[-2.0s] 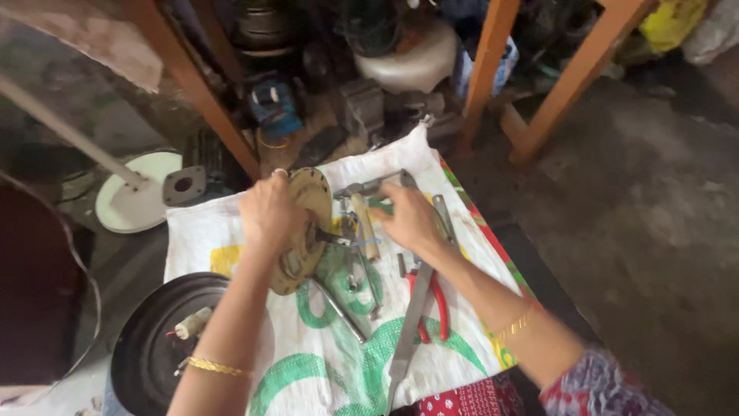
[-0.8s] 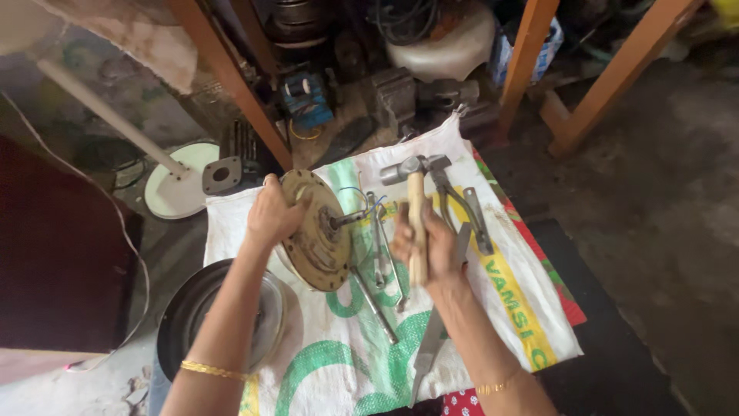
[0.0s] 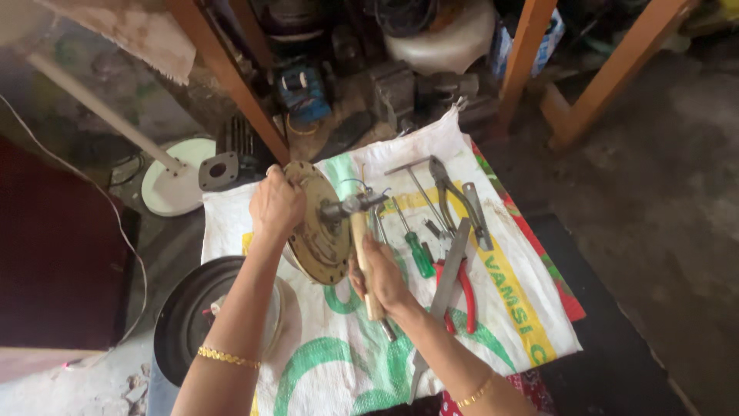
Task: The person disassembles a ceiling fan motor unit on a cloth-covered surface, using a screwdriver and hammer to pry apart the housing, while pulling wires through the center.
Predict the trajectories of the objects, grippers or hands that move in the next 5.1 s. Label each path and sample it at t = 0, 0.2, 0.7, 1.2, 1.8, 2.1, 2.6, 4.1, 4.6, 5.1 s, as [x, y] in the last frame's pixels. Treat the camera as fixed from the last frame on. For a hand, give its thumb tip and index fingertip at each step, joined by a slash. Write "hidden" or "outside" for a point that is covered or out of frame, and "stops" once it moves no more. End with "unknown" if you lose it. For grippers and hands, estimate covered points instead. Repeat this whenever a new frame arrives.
round beige and brown ceiling fan motor: [316, 223] [315, 221] [314, 217] [316, 218] [324, 218] [329, 222] [336, 221] [348, 214] [347, 212] [346, 209]
hammer with wooden handle: [361, 243] [387, 250] [390, 247] [411, 230] [385, 225] [353, 250] stops
left hand: [292, 177]/[281, 179] [289, 177]/[281, 178] [282, 176]/[272, 175] [299, 175]/[286, 158] [312, 177]/[300, 167] [321, 160]/[308, 166] [317, 166]/[308, 164] [342, 167]/[337, 157] [339, 156]/[331, 153] [346, 161]/[341, 154]
right hand: [372, 236]/[356, 265] [392, 248]/[373, 271] [393, 243]/[373, 262] [422, 225]/[399, 240] [393, 223]/[405, 213] [362, 240]/[356, 210] [363, 225]/[369, 209] [366, 222]/[373, 215] [372, 253]/[368, 237] [365, 227]/[367, 224]

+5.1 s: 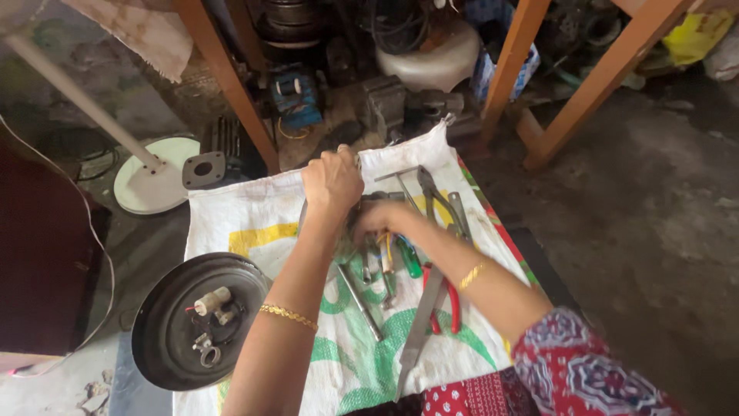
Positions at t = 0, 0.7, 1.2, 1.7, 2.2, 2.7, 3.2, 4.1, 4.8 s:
round beige and brown ceiling fan motor: [341, 211] [337, 215] [334, 214] [337, 213] [337, 211] [348, 211] [325, 210] [322, 201] [322, 204]
hammer with wooden handle: [385, 238] [385, 238] [385, 238] [385, 238] [385, 238] [385, 238] [400, 220] [419, 183] [407, 202]
left hand: [345, 164]/[341, 158] [335, 161]/[330, 160] [344, 164]/[337, 159] [336, 163]/[330, 161] [340, 187]/[345, 162] [356, 213]/[358, 186] [314, 160]/[300, 135] [335, 193]/[296, 147] [330, 189]/[294, 155]
right hand: [357, 231]/[359, 228] [359, 239]/[353, 208] [351, 230]/[355, 208] [360, 234]/[362, 220] [338, 226]/[335, 230] [366, 212]/[366, 191] [373, 221]/[388, 201] [407, 184]/[380, 200] [397, 205]/[377, 225]

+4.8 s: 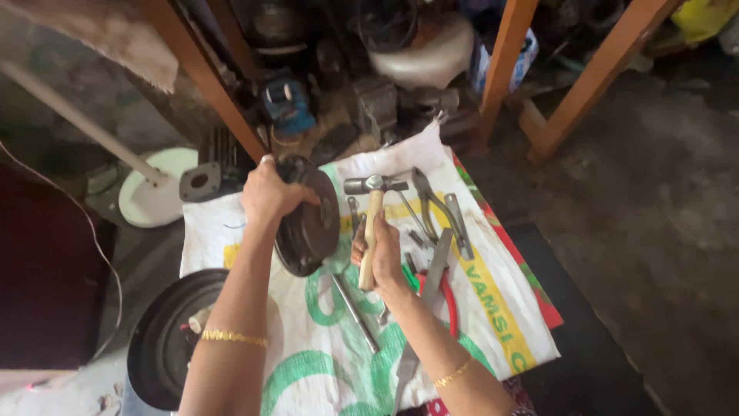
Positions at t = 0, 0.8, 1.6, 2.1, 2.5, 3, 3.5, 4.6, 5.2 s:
hammer with wooden handle: [373, 223] [364, 268] [359, 222] [352, 201] [360, 198] [360, 222] [363, 228] [375, 263] [390, 217]
left hand: [314, 200]/[276, 167] [312, 190]/[275, 162] [315, 195]/[275, 167] [314, 199]/[275, 170] [309, 200]/[264, 160] [302, 199]/[260, 165] [305, 198]/[265, 165] [311, 198]/[269, 171] [286, 216]/[291, 169]
right hand: [384, 213]/[365, 234] [379, 257]/[364, 274] [368, 220]/[353, 241] [367, 195]/[352, 216] [365, 188]/[351, 209] [362, 209]/[354, 221] [374, 214]/[366, 224] [387, 248]/[367, 264] [386, 214]/[391, 210]

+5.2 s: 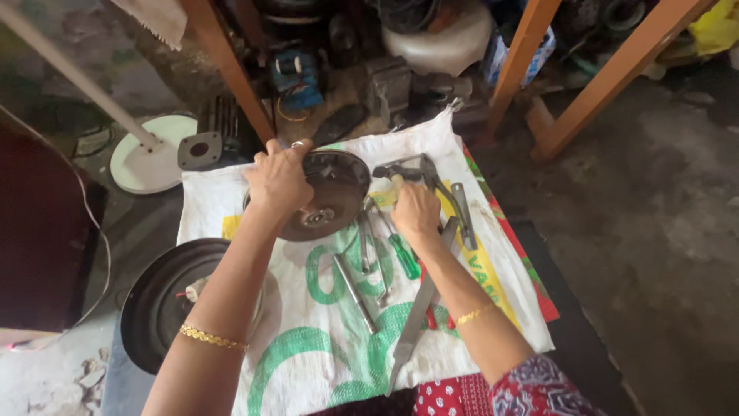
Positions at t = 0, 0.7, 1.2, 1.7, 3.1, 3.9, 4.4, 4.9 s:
round beige and brown ceiling fan motor: [316, 196] [293, 214] [314, 211] [307, 208] [311, 211] stops
green-handled screwdriver: [394, 238] [398, 232] [449, 172] [428, 174] [415, 185] [391, 175] [397, 179] [400, 168]
left hand: [301, 193]/[308, 147] [280, 198]/[260, 131] [321, 200]/[309, 150] [315, 204]/[302, 150] [314, 215]/[307, 155] [324, 213]/[309, 155] [321, 210]/[310, 151] [328, 214]/[312, 157]
right hand: [398, 199]/[404, 195] [396, 263]/[398, 243] [434, 207]/[436, 195] [408, 207]/[413, 195] [403, 211]/[405, 202] [406, 208]/[389, 191] [397, 211]/[393, 196] [405, 203]/[395, 187]

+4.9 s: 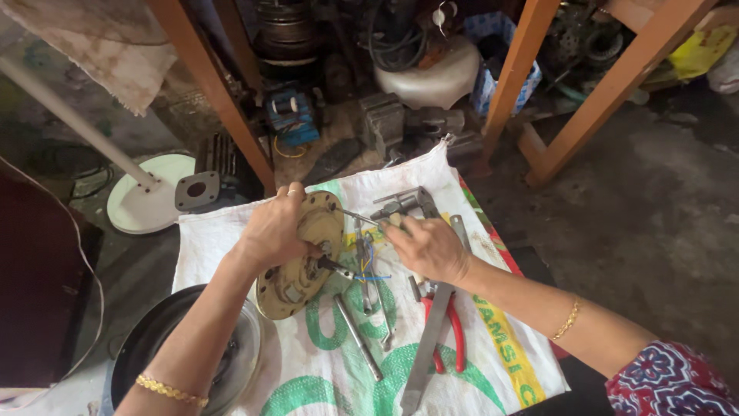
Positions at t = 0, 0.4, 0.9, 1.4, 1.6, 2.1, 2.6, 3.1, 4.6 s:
round beige and brown ceiling fan motor: [300, 255] [298, 255] [296, 254] [299, 253] [300, 251] [295, 257] [282, 267] [294, 243] [281, 248]
green-handled screwdriver: [385, 226] [377, 226] [378, 226] [380, 222] [379, 222] [390, 218] [332, 203] [278, 163] [360, 224]
left hand: [315, 253]/[298, 195] [311, 252]/[294, 193] [308, 250]/[291, 193] [307, 242]/[295, 195] [313, 245]/[295, 188] [312, 251]/[290, 198] [297, 256]/[261, 210] [306, 275]/[225, 235] [285, 240]/[278, 186]
right hand: [395, 240]/[384, 223] [385, 241]/[391, 219] [388, 237]/[395, 215] [385, 234]/[397, 221] [384, 234]/[396, 223] [398, 228]/[403, 214] [330, 210]/[322, 223] [272, 177]/[281, 179] [364, 232]/[370, 224]

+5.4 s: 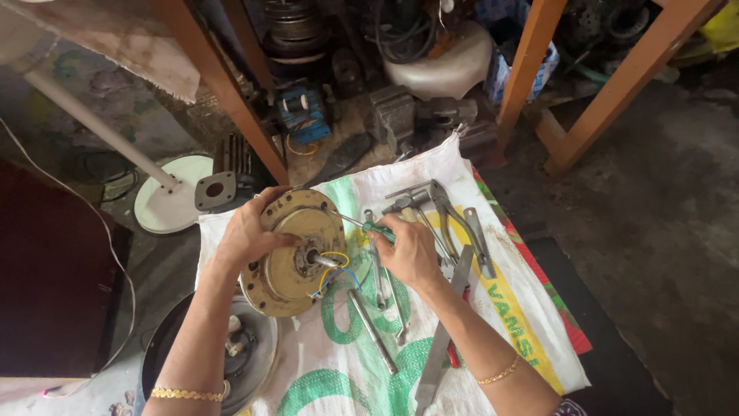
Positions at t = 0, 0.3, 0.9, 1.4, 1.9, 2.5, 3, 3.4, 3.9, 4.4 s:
round beige and brown ceiling fan motor: [292, 252] [290, 253] [290, 254] [290, 245] [286, 249] [285, 250] [285, 272] [261, 274] [281, 239] [266, 263]
green-handled screwdriver: [368, 226] [366, 226] [369, 214] [370, 217] [358, 227] [344, 228] [356, 239] [381, 196] [321, 171] [276, 186]
left hand: [297, 242]/[289, 190] [296, 244]/[287, 192] [300, 252]/[275, 202] [303, 244]/[289, 181] [299, 246]/[288, 196] [301, 246]/[290, 201] [290, 254]/[269, 208] [274, 268]/[236, 226] [278, 275]/[214, 221] [278, 260]/[209, 225]
right hand: [371, 233]/[378, 228] [370, 231]/[377, 226] [386, 226]/[368, 216] [384, 229]/[371, 218] [366, 234]/[360, 228] [353, 234]/[351, 227] [368, 242]/[365, 225] [368, 216]/[364, 220] [315, 183]/[312, 189] [265, 210]/[274, 204]

